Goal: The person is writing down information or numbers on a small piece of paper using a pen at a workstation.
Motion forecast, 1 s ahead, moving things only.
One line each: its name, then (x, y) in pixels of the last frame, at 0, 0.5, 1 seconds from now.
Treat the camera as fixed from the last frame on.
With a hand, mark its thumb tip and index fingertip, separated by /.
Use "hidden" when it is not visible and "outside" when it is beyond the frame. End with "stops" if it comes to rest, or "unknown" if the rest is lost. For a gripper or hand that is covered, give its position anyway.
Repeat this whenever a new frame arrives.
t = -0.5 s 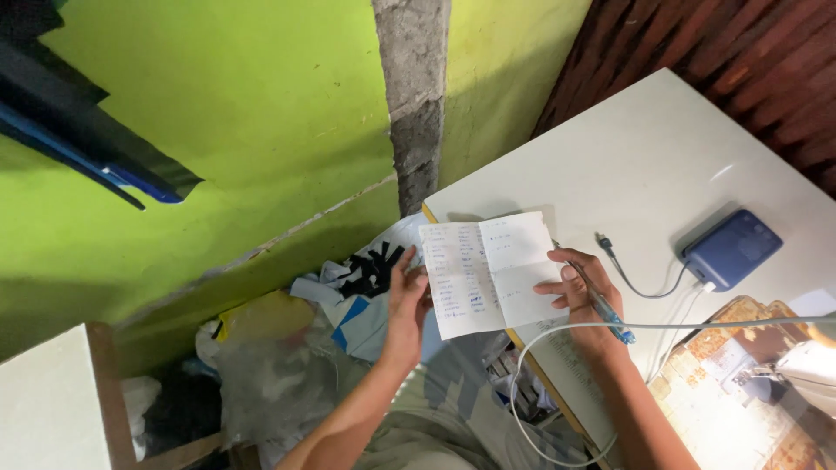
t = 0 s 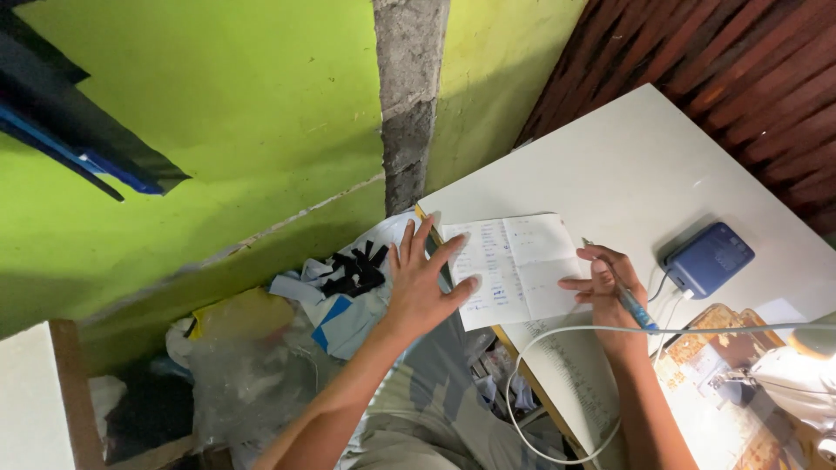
left hand: (476, 280)/(466, 239) (462, 269)/(458, 234) (457, 250)/(460, 230)

